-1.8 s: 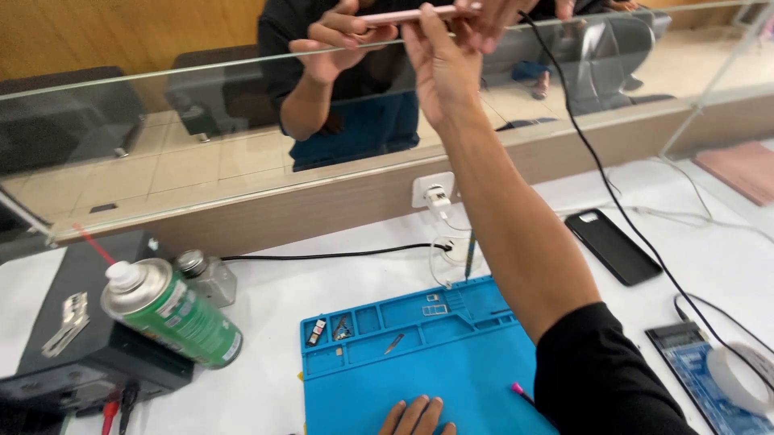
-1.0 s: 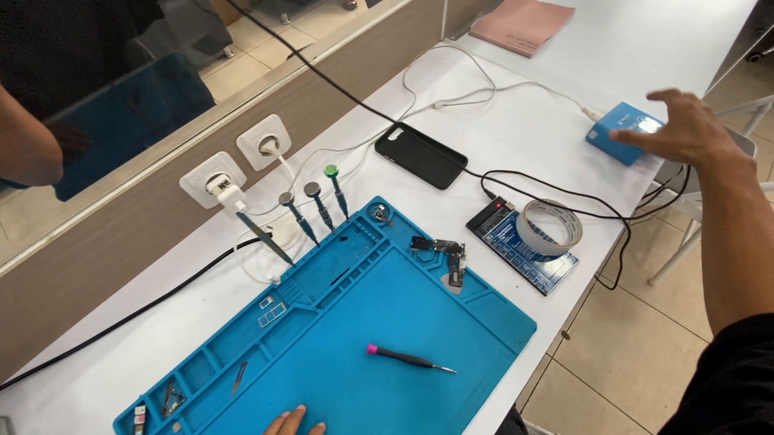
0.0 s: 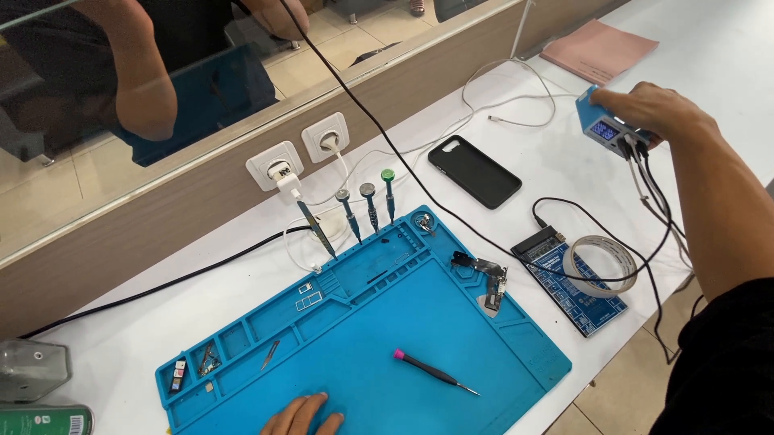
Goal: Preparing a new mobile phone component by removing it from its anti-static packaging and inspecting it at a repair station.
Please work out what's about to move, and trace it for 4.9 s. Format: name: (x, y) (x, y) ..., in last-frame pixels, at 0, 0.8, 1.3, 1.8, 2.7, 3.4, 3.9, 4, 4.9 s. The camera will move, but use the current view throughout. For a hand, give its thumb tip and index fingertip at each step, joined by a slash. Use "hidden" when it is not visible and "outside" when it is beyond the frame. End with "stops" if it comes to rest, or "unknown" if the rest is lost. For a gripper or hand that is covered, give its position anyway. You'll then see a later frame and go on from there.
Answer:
blue USB charging hub: (608, 120) (533, 126) (543, 127) (543, 127) (543, 127) hidden hidden hidden hidden
black phone flex cable component: (486, 274) (486, 274) (486, 274) (486, 274) (486, 274) (500, 265) (367, 413) (370, 414) outside
left hand: outside/(344, 411) (339, 413)/(324, 397) (357, 426)/(346, 409) outside/(355, 425) outside outside outside outside outside
right hand: (593, 99)/(626, 123) (513, 118)/(558, 90) (540, 123)/(576, 98) unknown

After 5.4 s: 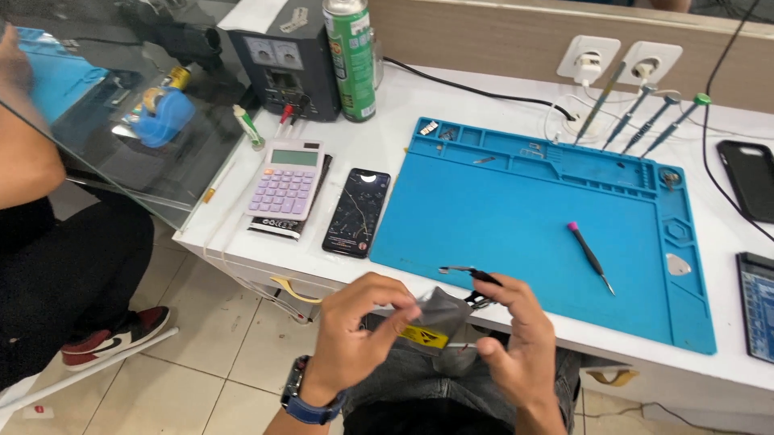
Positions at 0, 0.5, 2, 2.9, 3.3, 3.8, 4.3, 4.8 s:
black phone flex cable component: (480, 283) (546, 331) (550, 425) (483, 409) (462, 407) (465, 401) (464, 400) (457, 398)
silver anti-static bag with yellow label: (433, 320) (426, 332) (456, 386) (459, 408) (444, 406) (436, 407) stops
left hand: (409, 306)/(406, 296) (388, 321)/(377, 314) (432, 380)/(436, 378) (440, 409)/(443, 403) (427, 417)/(430, 407) (423, 419)/(429, 402) (424, 422)/(431, 401) (425, 425)/(432, 409)
right hand: (494, 320)/(487, 281) (536, 347)/(535, 329) (549, 429)/outside (488, 413)/(488, 412) (460, 410)/(464, 406) (462, 406)/(464, 390) (472, 396)/(477, 394) (460, 398)/(463, 399)

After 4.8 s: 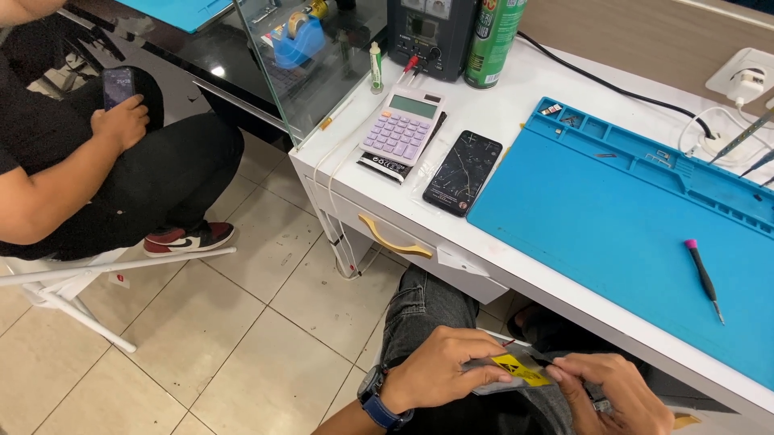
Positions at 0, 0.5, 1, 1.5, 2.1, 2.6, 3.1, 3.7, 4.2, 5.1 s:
black phone flex cable component: (544, 361) (550, 359) (559, 359) (538, 357) (544, 356) (544, 354) (549, 357) (551, 346) (529, 346) (531, 346)
silver anti-static bag with yellow label: (510, 371) (514, 371) (523, 370) (518, 370) (520, 371) (521, 368) (522, 368) (492, 348) (483, 305) (492, 308)
left hand: (506, 375)/(512, 365) (506, 367)/(512, 369) (511, 366)/(520, 361) (508, 361)/(521, 350) (512, 364)/(525, 354) (512, 359)/(523, 352) (513, 358)/(525, 350) (480, 321)/(486, 283) (504, 326)/(507, 319) (531, 341)/(517, 307)
right hand: (549, 360)/(552, 363) (561, 363)/(570, 362) (566, 361)/(574, 363) (543, 365)/(553, 362) (554, 361)/(563, 359) (548, 363)/(555, 358) (560, 368)/(564, 359) (565, 357)/(562, 349) (541, 357)/(548, 354) (542, 356)/(552, 349)

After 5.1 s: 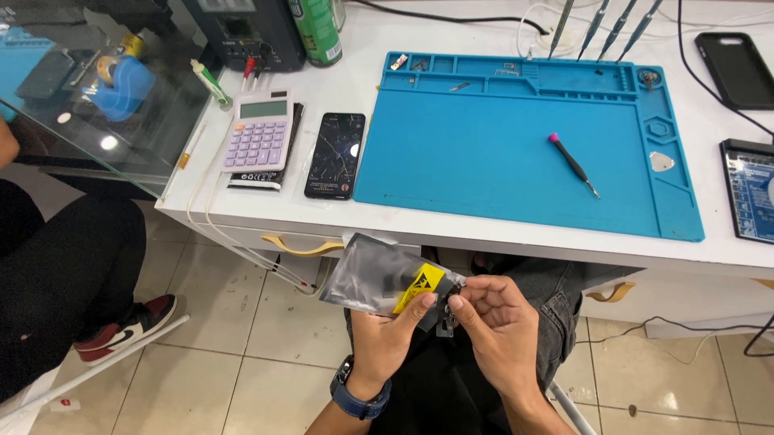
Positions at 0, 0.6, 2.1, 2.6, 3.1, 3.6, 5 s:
silver anti-static bag with yellow label: (387, 279) (386, 279) (378, 281) (389, 290) (384, 294) (386, 295) (393, 284)
left hand: (430, 295)/(411, 267) (429, 294)/(409, 265) (423, 300)/(412, 274) (428, 306)/(415, 278) (428, 313)/(421, 280) (428, 316)/(423, 281) (421, 302)/(422, 288)
right hand: (454, 301)/(462, 290) (453, 300)/(455, 296) (446, 307)/(449, 291) (456, 301)/(458, 289) (457, 299)/(463, 285) (455, 305)/(470, 266) (453, 307)/(458, 298)

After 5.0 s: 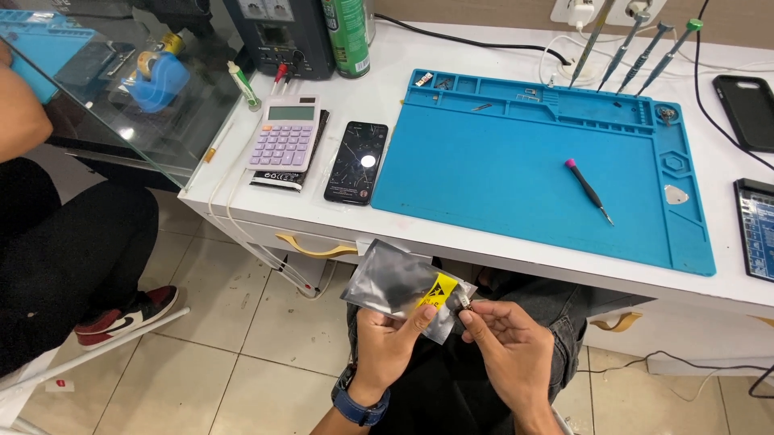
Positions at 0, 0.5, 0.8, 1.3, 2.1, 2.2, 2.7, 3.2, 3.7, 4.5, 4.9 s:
black phone flex cable component: (450, 297) (448, 301) (445, 303) (432, 297) (412, 297) (406, 292) (415, 297) (416, 293) (437, 281) (425, 298) (416, 307)
silver anti-static bag with yellow label: (406, 288) (405, 288) (404, 289) (395, 282) (395, 287) (390, 281) (403, 291) (411, 291) (439, 286) (427, 301) (416, 310)
left hand: (434, 308)/(435, 295) (444, 316)/(439, 299) (445, 319)/(440, 294) (434, 314)/(430, 295) (432, 308)/(429, 295) (430, 305)/(428, 295) (445, 313)/(438, 298) (456, 330)/(447, 305) (459, 329)/(449, 315) (452, 338)/(449, 308) (431, 320)/(435, 313)
right hand: (463, 317)/(467, 308) (458, 318)/(465, 315) (464, 314)/(468, 307) (452, 330)/(455, 303) (446, 327)/(468, 319) (441, 329)/(463, 313) (457, 317)/(459, 307) (457, 324)/(453, 311) (463, 316)/(469, 324) (464, 314)/(466, 310) (451, 322)/(451, 315)

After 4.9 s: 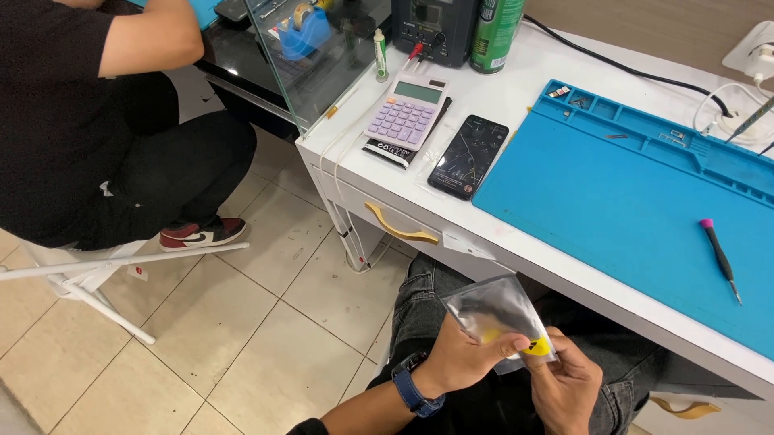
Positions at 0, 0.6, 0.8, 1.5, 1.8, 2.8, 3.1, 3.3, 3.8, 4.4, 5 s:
black phone flex cable component: (498, 318) (491, 320) (509, 316) (549, 335) (580, 334) (563, 331) (567, 309) (574, 161) (536, 56) stops
silver anti-static bag with yellow label: (498, 320) (492, 326) (509, 328) (535, 333) (565, 330) (545, 328) (556, 301) (568, 151) (540, 50) stops
left hand: (526, 336)/(528, 330) (521, 327)/(522, 318) (533, 344)/(536, 334) (506, 323)/(495, 301) (518, 345)/(511, 329) (515, 308)/(517, 316) (525, 249)/(506, 265) (552, 142)/(532, 158) (553, 23)/(540, 11) (566, 48)/(562, 12) (487, 189)/(467, 179)
right hand: (524, 344)/(525, 338) (538, 365)/(525, 331) (535, 342)/(530, 342) (520, 347)/(523, 336) (538, 336)/(540, 328) (607, 344)/(600, 324) (599, 338)/(616, 325) (689, 280)/(728, 282) (707, 266)/(719, 268) (707, 277)/(718, 281) (700, 288)/(718, 289)

